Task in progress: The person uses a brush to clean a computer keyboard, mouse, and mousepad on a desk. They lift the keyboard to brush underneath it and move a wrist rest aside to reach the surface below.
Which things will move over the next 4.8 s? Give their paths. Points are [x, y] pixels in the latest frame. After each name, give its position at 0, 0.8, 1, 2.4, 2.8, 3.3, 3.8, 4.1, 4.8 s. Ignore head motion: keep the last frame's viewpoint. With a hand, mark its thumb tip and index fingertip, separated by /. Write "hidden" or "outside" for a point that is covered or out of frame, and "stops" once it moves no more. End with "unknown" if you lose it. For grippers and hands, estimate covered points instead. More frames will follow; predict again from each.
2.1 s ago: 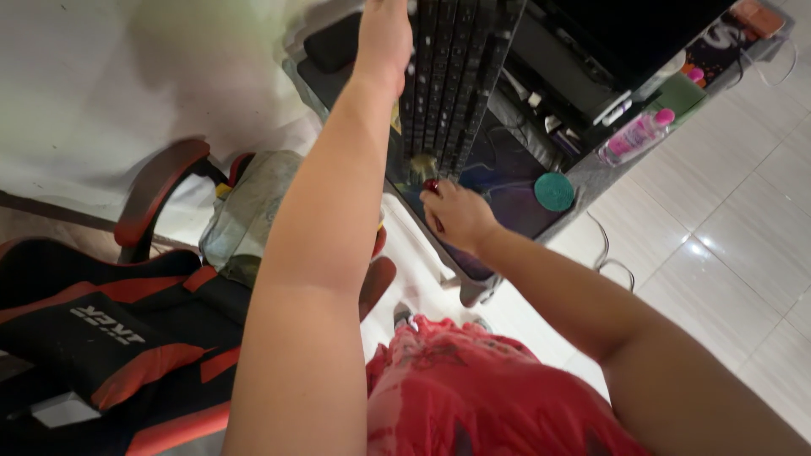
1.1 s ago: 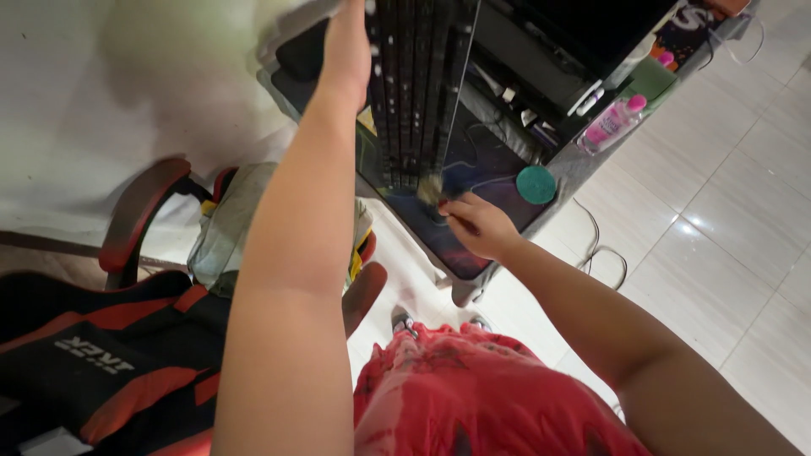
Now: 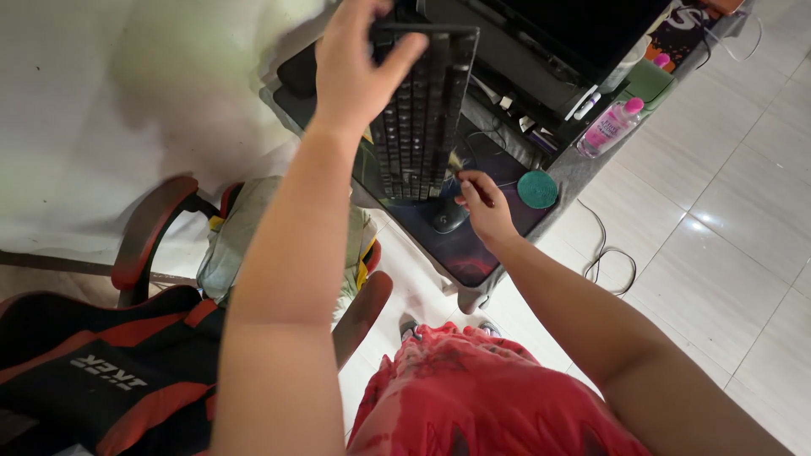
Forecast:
black computer keyboard: [418, 117] [409, 129] [399, 122] [352, 150] [358, 154] [357, 151] [353, 156] [354, 160] [345, 153]
red-handled paintbrush: [466, 179] [465, 166] [491, 149] [336, 101] [318, 91] [459, 110] [479, 110] [462, 105] [447, 121]
left hand: [411, 48]/[389, 16] [433, 23]/[420, 28] [365, 15]/[357, 25] [238, 127]/[253, 122] [243, 127]/[257, 122] [232, 136]/[248, 132] [224, 145]/[239, 142] [219, 155]/[231, 152] [212, 140]/[226, 139]
right hand: [464, 186]/[459, 178] [476, 162]/[466, 161] [502, 150]/[490, 148] [335, 85]/[329, 96] [310, 65]/[308, 80] [467, 87]/[459, 95] [480, 86]/[471, 97] [481, 86]/[469, 95] [470, 113]/[462, 117]

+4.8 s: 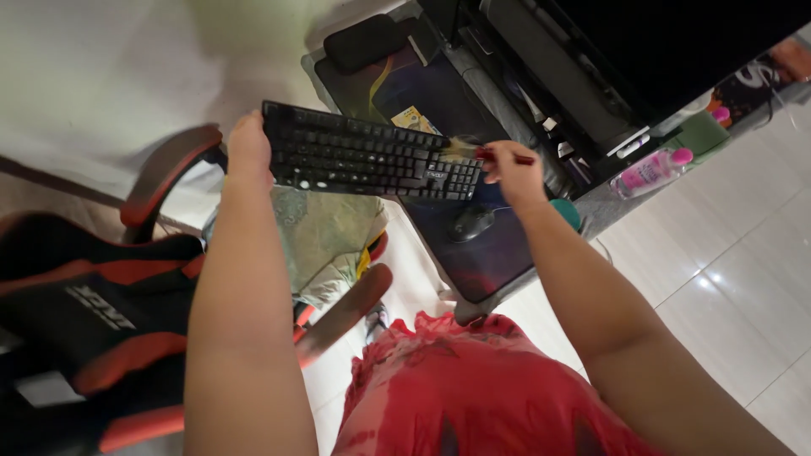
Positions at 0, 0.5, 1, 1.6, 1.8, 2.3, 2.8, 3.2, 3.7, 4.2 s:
black computer keyboard: [378, 157] [392, 150] [383, 149] [389, 147] [390, 146] [393, 152] [408, 161] [395, 156] stops
red-handled paintbrush: [485, 153] [486, 156] [432, 142] [452, 150] [495, 166] [365, 127] [364, 133] [428, 153] [409, 145] [453, 161]
left hand: [255, 113]/[268, 114] [289, 94]/[305, 100] [289, 89]/[305, 98] [289, 85]/[307, 94] [290, 86]/[306, 95] [292, 92]/[311, 101] [313, 101]/[325, 113] [305, 98]/[321, 108] [302, 105]/[313, 116] [298, 102]/[311, 110]
right hand: [509, 151]/[500, 153] [489, 143]/[479, 146] [436, 136]/[429, 138] [467, 146]/[460, 144] [499, 155]/[491, 157] [377, 133]/[367, 123] [354, 132]/[345, 126] [439, 153]/[432, 152] [415, 149]/[409, 148] [448, 159]/[444, 155]

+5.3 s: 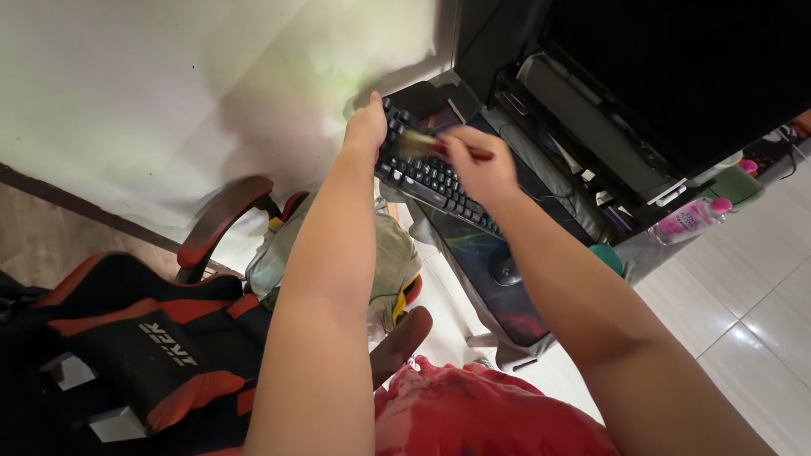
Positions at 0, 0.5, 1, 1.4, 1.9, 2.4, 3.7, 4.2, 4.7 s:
black computer keyboard: [446, 175] [450, 165] [463, 163] [461, 163] [461, 163] [459, 163] [456, 160] [454, 159] [458, 153]
red-handled paintbrush: [444, 147] [434, 127] [449, 117] [439, 123] [429, 106] [418, 130] [460, 208] [470, 231] [459, 220]
left hand: [372, 93]/[371, 113] [381, 76]/[385, 100] [401, 66]/[407, 89] [405, 65]/[407, 87] [401, 53]/[427, 89] [401, 61]/[421, 100] [426, 131]/[389, 79] [425, 128]/[386, 77] [422, 126]/[382, 71]
right hand: [447, 141]/[437, 144] [456, 135]/[443, 134] [455, 114]/[448, 123] [443, 116]/[439, 120] [434, 92]/[426, 103] [420, 131]/[415, 131] [450, 229]/[443, 209] [462, 262]/[455, 242] [470, 263]/[462, 242]

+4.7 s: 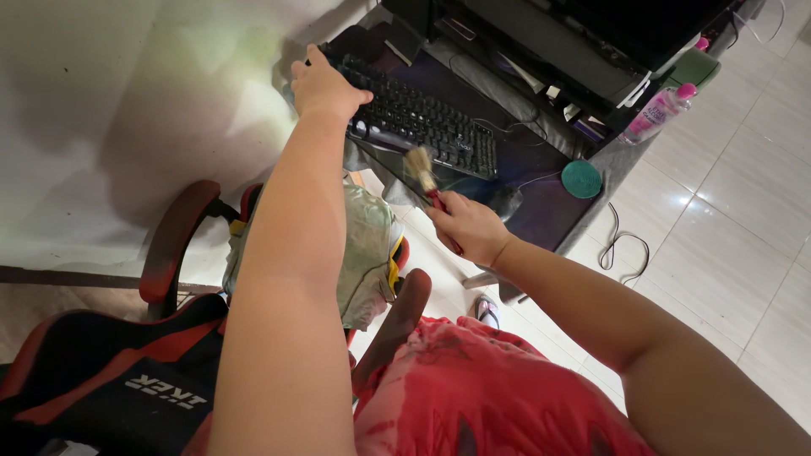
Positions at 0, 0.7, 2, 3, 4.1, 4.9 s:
black computer keyboard: [416, 120] [413, 118] [378, 154] [389, 188] [385, 145] [384, 145]
red-handled paintbrush: [433, 195] [456, 161] [459, 155] [464, 155] [467, 168] [445, 166]
left hand: [369, 100]/[306, 46] [370, 105]/[306, 43] [273, 132]/[281, 137] [329, 197]/[289, 207] [322, 130]/[271, 108] [323, 129]/[271, 103]
right hand: [455, 237]/[442, 219] [465, 173]/[460, 169] [471, 139]/[463, 145] [448, 150]/[447, 156] [472, 158]/[469, 165] [450, 156]/[447, 161]

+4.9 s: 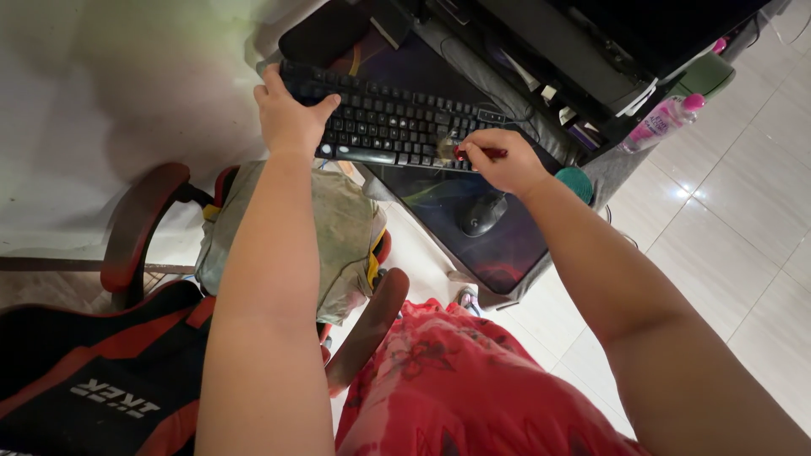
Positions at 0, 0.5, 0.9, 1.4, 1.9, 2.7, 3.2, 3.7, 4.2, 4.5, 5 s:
black computer keyboard: [400, 122] [396, 121] [400, 123] [398, 122] [397, 123] [410, 122] [445, 81] [461, 25] outside [462, 4] [466, 12]
red-handled paintbrush: [466, 152] [471, 153] [498, 181] [516, 153] [495, 165] [526, 141] [524, 71] [525, 50] [519, 64] [543, 103] [547, 102]
left hand: [334, 98]/[275, 64] [335, 99]/[273, 64] [334, 98]/[274, 66] [332, 99]/[273, 64] [332, 98]/[272, 59] [292, 43]/[310, 61] outside outside outside outside [429, 15]/outside
right hand: [474, 142]/[469, 146] [481, 144]/[474, 151] [505, 164]/[498, 168] [522, 141]/[518, 145] [511, 154]/[506, 157] [543, 118]/[529, 131] [497, 85]/[483, 67] [494, 71]/[488, 43] [504, 77]/[516, 49] [494, 88]/[509, 69] [502, 78]/[519, 62]

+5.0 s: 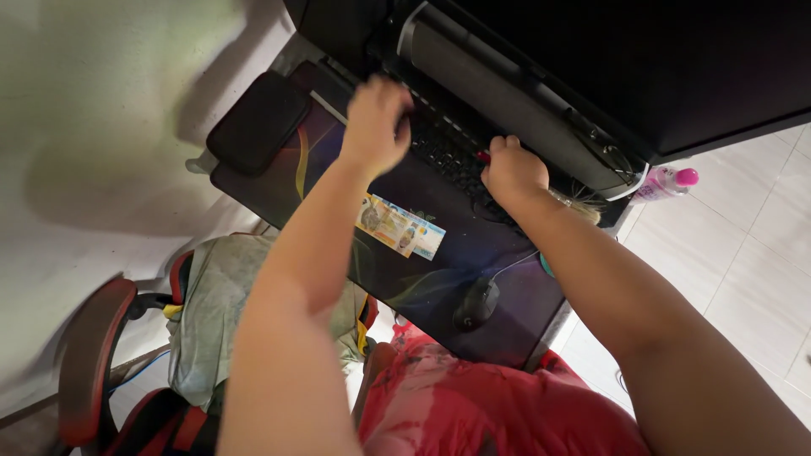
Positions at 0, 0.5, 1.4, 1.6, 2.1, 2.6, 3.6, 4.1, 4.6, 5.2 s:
black computer keyboard: [450, 155] [461, 154] [471, 167] stops
red-handled paintbrush: [539, 187] [544, 192] [532, 146] [539, 142] [532, 147] [556, 196] [482, 241] [433, 232] [390, 229] [366, 211]
yellow and blue banknotes: [397, 227] [397, 228] [416, 72] [407, 24] [412, 76] [441, 70] [458, 77] [470, 61] stops
left hand: [403, 131]/[405, 109] [391, 240]/[402, 204] [413, 51]/[413, 44] [404, 32]/[392, 14] [406, 63]/[394, 61] [447, 49]/[423, 39] [452, 76]/[416, 53] [344, 174]/[311, 162] [322, 224]/[290, 219] [345, 138]/[296, 96]
right hand: [488, 170]/[501, 151] [491, 173]/[501, 151] [506, 145]/[520, 124] [513, 144]/[525, 124] [507, 149]/[518, 132] [535, 159]/[533, 159] [479, 259]/[472, 238] [427, 259]/[418, 247] [405, 233]/[395, 223] [382, 213]/[370, 204]

